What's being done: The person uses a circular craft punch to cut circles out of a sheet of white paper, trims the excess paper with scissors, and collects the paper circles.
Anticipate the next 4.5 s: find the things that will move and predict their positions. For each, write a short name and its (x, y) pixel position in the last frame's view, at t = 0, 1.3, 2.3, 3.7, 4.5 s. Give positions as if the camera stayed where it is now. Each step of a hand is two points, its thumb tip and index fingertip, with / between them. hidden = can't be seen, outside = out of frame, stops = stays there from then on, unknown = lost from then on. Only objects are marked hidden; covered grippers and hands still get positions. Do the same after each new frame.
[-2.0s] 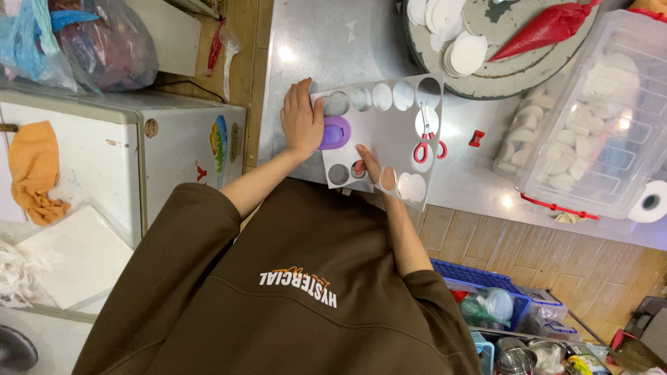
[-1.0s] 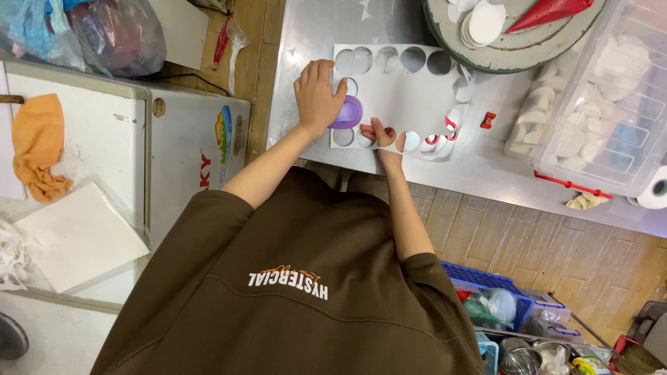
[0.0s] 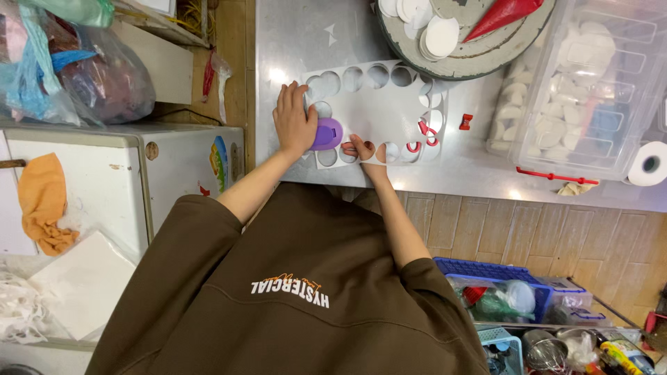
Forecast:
white paper sheet with punched holes: (377, 112) (488, 166) (558, 131) (551, 138) (551, 138)
purple circle craft punch: (326, 133) (326, 122) (324, 129) (492, 225) (270, 161)
left hand: (311, 110)/(304, 89) (322, 100)/(314, 102) (343, 109)/(342, 90) outside (262, 180)/(267, 147)
right hand: (352, 138)/(350, 140) (458, 184)/(461, 179) (540, 158)/(532, 163) (442, 199)/(436, 194) (304, 157)/(304, 123)

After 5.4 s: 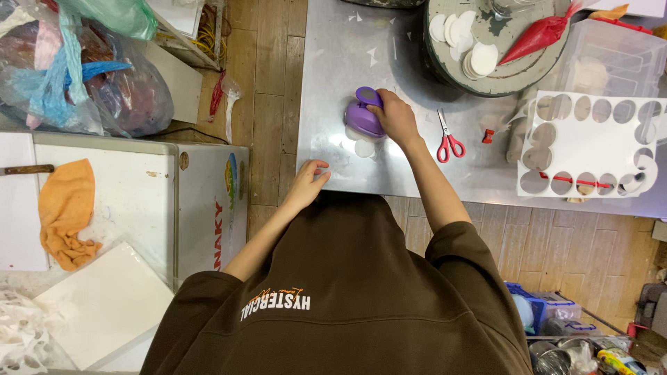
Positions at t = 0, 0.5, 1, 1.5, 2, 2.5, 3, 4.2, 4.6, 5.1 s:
purple circle craft punch: (365, 115) (360, 74) (369, 78) stops
stack of white paper circles: (360, 135) (360, 135) (363, 131) (366, 132) (385, 128) (501, 142) (528, 152) (521, 142) (505, 142) (504, 145)
left hand: (329, 175)/(326, 166) (329, 161)/(323, 147) (345, 135)/(356, 114) (355, 137)/(359, 118) (374, 135)/(371, 118) (465, 139)/(462, 129) (488, 151)/(483, 131) (395, 151)/(387, 142) (435, 141)/(428, 139) (469, 134)/(463, 132)
right hand: (369, 107)/(376, 93) (369, 76)/(374, 54) (386, 130)/(392, 121) (370, 134)/(375, 119) (380, 126)/(381, 121) (477, 143)/(476, 130) (513, 140)/(493, 136) (520, 132)/(508, 127) (502, 135)/(491, 129) (487, 148)/(479, 133)

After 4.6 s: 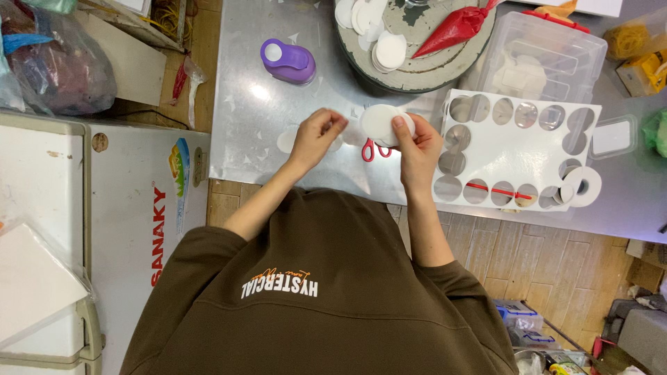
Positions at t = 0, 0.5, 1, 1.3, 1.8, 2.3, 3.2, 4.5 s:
red-handled scissors: (373, 149) (373, 149) (373, 149) (373, 149) (373, 149) (373, 149) (373, 149) (357, 134)
stack of white paper circles: (384, 125) (374, 127) (383, 129) (384, 134) (359, 134) (355, 129) hidden (345, 124)
crescent-shaped white paper piece: hidden hidden hidden hidden hidden (324, 104) (347, 131) (322, 75)
left hand: (347, 128)/(343, 126) (357, 117)/(355, 115) (330, 102)/(322, 98) (315, 102)/(307, 91) (352, 123)/(356, 115) (325, 96)/(331, 83) (342, 122)/(345, 116) (315, 83)/(320, 53)
right hand: (399, 121)/(394, 116) (382, 134)/(380, 119) (377, 136)/(388, 110) (380, 140)/(397, 113) (356, 138)/(368, 121) (357, 133)/(359, 120) (360, 129)/(361, 125) (353, 148)/(350, 132)

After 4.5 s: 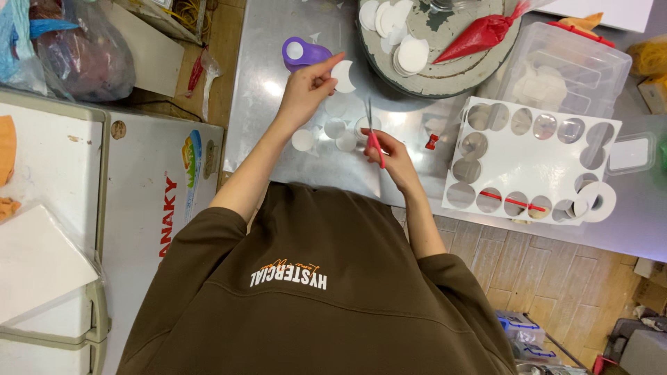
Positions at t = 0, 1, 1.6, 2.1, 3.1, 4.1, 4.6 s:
red-handled scissors: (373, 138) (360, 126) (353, 113) (370, 108) (409, 139) stops
crescent-shaped white paper piece: (342, 76) (353, 79) (346, 76) (352, 37) hidden hidden hidden
small bunch of white paper circles: hidden hidden hidden hidden (328, 125) (330, 106) (345, 115)
left hand: (334, 84)/(341, 55) (346, 86)/(352, 58) (340, 83)/(344, 59) (346, 42)/(339, 30) (334, 103)/(342, 84) (326, 108)/(328, 93) (302, 154)/(298, 128)
right hand: (368, 151)/(365, 134) (352, 134)/(350, 118) (344, 119)/(342, 106) (362, 123)/(376, 106) (365, 144)/(371, 130) (336, 109)/(346, 96) (346, 116)/(352, 116)

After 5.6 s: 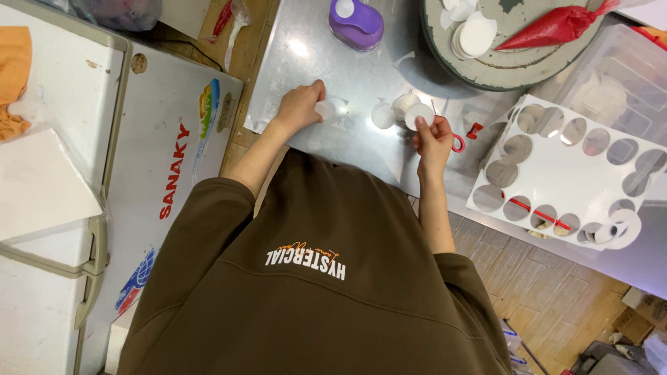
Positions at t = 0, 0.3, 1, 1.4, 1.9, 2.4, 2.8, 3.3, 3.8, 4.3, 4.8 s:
stack of white paper circles: (405, 104) (405, 104) (405, 104) (405, 104) (405, 104) (405, 104) (405, 104) (410, 117) (439, 123) (438, 117) (436, 115)
small bunch of white paper circles: (419, 117) (396, 117) (421, 87) (432, 64) hidden hidden hidden hidden hidden hidden hidden
left hand: (322, 121)/(320, 99) (373, 121)/(370, 90) (409, 87)/(436, 57) (410, 83)/(428, 43) (370, 101)/(379, 71) (380, 120)/(384, 97) (382, 124)/(385, 105) (407, 128)/(410, 92) (424, 115)/(439, 100) (431, 114)/(448, 90) (429, 103)/(446, 89)
right hand: (419, 118)/(424, 121) (399, 121)/(407, 111) (425, 99)/(443, 76) (451, 75)/(460, 47) unknown

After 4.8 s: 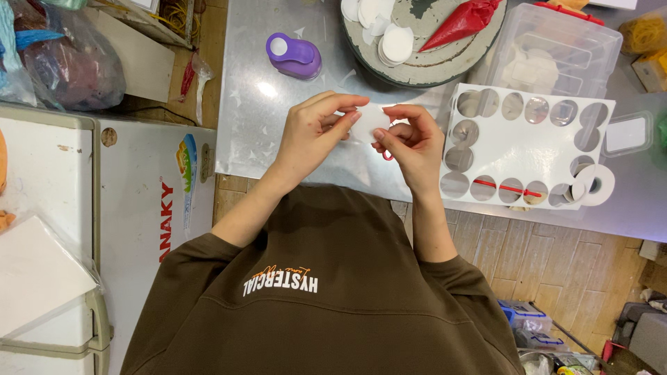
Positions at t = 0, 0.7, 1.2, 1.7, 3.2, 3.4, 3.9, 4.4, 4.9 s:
stack of white paper circles: (369, 123) (378, 149) (380, 147) (385, 153) (379, 151) (380, 151) (372, 134) (364, 147) (361, 134)
left hand: (355, 116)/(366, 99) (375, 132)/(374, 124) (381, 176)/(380, 141) (375, 173)/(378, 154) (374, 180)/(365, 159) (375, 175)/(364, 155) (377, 159)/(362, 136) (358, 144)/(369, 129) (351, 132)/(358, 117)
right hand: (379, 133)/(389, 113) (406, 143)/(361, 121) (404, 149)/(366, 126) (410, 158)/(370, 134) (388, 165)/(374, 143) (393, 161)/(373, 136) (384, 148)/(382, 138) (375, 146)/(378, 143) (381, 142)/(388, 124)

